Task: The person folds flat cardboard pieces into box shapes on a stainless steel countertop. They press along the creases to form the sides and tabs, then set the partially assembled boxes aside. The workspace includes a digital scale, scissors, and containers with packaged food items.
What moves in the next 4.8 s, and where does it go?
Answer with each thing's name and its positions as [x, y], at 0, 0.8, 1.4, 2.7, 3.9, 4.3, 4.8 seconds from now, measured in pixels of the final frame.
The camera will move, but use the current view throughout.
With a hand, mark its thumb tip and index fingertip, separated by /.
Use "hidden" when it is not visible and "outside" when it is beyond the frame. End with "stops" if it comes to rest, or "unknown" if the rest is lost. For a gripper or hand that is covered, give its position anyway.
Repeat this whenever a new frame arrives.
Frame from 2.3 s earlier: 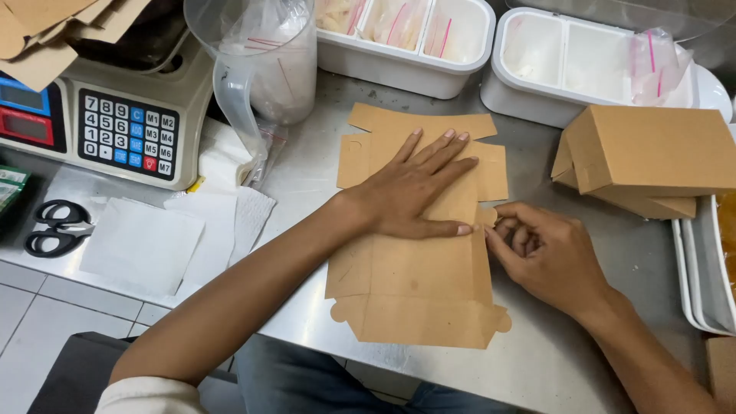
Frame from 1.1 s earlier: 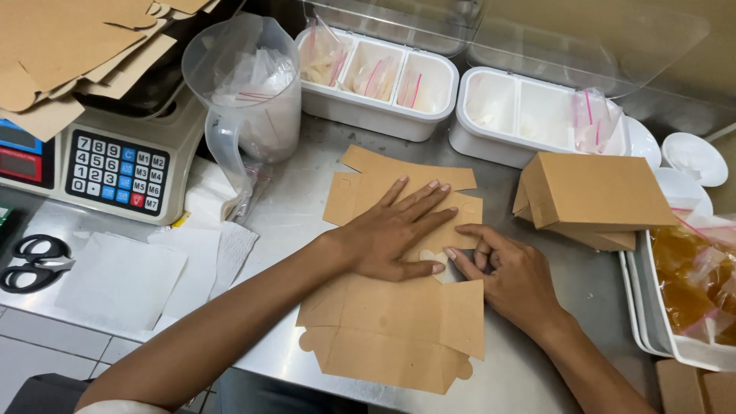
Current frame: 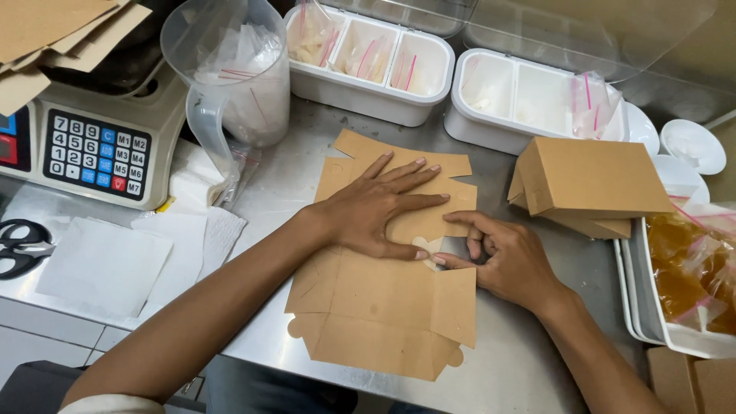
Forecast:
left hand: [424, 262]/[449, 202] [425, 259]/[422, 189] [412, 264]/[414, 176] stops
right hand: [443, 261]/[446, 221] [428, 264]/[429, 200] [414, 272]/[415, 195] [433, 239]/[414, 203] [418, 271]/[416, 203] stops

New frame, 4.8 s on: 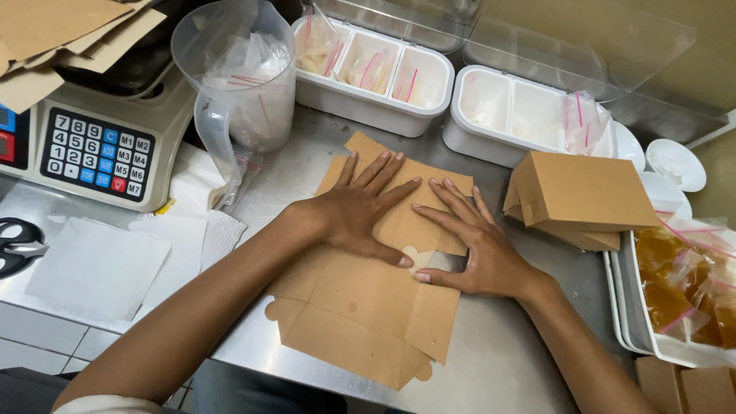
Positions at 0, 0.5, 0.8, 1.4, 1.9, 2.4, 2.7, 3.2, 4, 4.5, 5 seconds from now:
right hand: [414, 281]/[415, 212] [419, 263]/[414, 211] [424, 243]/[412, 207] [431, 244]/[413, 209] [422, 261]/[414, 211] [415, 279]/[414, 211] [415, 280]/[414, 212] [420, 263]/[413, 211] [431, 241]/[413, 208] [431, 245]/[414, 209] [426, 255]/[415, 212]

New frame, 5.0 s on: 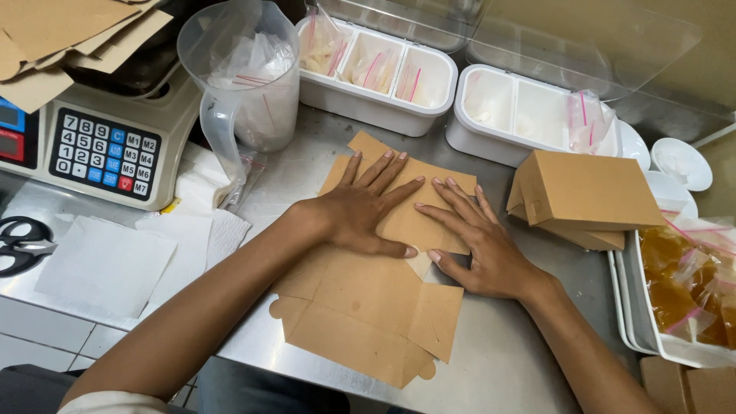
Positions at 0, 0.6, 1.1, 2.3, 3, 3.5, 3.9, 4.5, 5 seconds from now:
right hand: [429, 253]/[418, 211] [423, 269]/[416, 212] [419, 279]/[417, 210] [417, 279]/[418, 211] [421, 267]/[417, 212] [433, 238]/[416, 208] [432, 244]/[417, 207] [421, 270]/[417, 211] [424, 274]/[385, 231]

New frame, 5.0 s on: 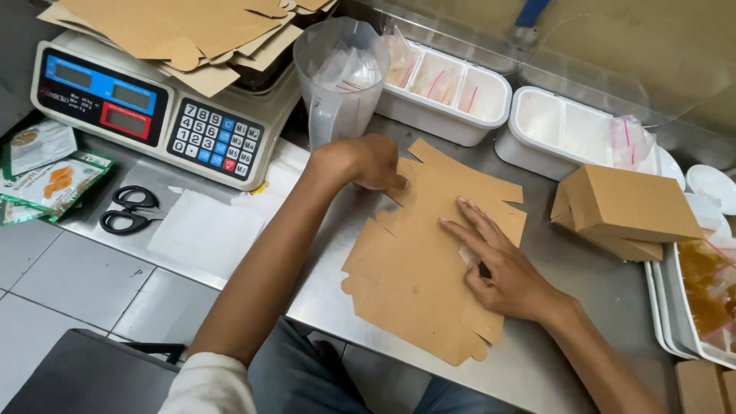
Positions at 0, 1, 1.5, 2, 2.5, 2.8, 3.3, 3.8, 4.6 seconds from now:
brown die-cut cardboard box blank: [431, 248] [457, 249] stops
left hand: [400, 184]/[380, 190] [426, 214]/[421, 219] [429, 231]/[429, 212] [418, 223]/[419, 206] [420, 245]/[422, 215] [419, 246]/[421, 215] [423, 243]/[421, 214] [419, 218]/[421, 206] [421, 243]/[429, 206]
right hand: [475, 268]/[442, 226] [454, 215]/[446, 204] [445, 230]/[446, 204] [446, 234]/[446, 205] [447, 233]/[446, 205] [448, 226]/[447, 206] [441, 238]/[447, 205] stops

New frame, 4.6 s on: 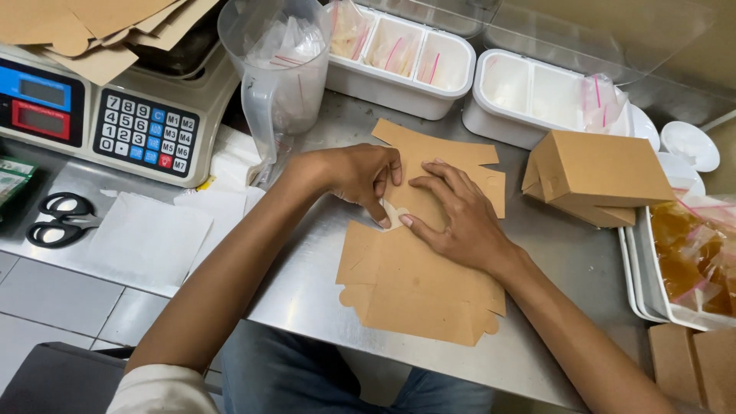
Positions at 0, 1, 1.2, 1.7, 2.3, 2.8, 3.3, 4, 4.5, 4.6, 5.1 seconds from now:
left hand: [384, 228]/[392, 187] [382, 202]/[387, 180] [385, 213]/[391, 184] [384, 228]/[391, 185] [388, 220]/[390, 186] [385, 209]/[391, 188] [383, 227]/[391, 191] [384, 226]/[389, 193] [381, 197]/[385, 189] [381, 196]/[385, 188] [383, 205]/[387, 189]

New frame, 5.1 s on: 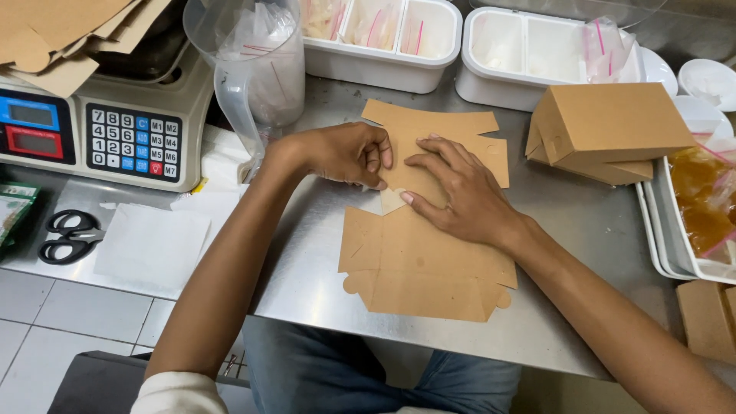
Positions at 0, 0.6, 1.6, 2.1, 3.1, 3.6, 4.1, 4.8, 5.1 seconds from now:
brown die-cut cardboard box blank: [428, 212] [429, 212] [430, 212] [423, 215] [425, 213] [419, 215] [454, 196] [416, 165] [417, 143]
left hand: [379, 187]/[383, 171] [380, 206]/[385, 173] [380, 216]/[386, 175] [393, 210]/[375, 200] [354, 215]/[371, 191] [340, 200]/[372, 184] [349, 224]/[410, 167] [344, 113]/[344, 119] [354, 119]/[327, 71]
right hand: [409, 198]/[407, 165] [409, 198]/[408, 166] [408, 198]/[407, 166] [450, 185]/[452, 195] [489, 202]/[462, 193] [488, 207]/[481, 198] [535, 139]/[545, 133] [492, 158]/[485, 149] [490, 141]/[472, 148]

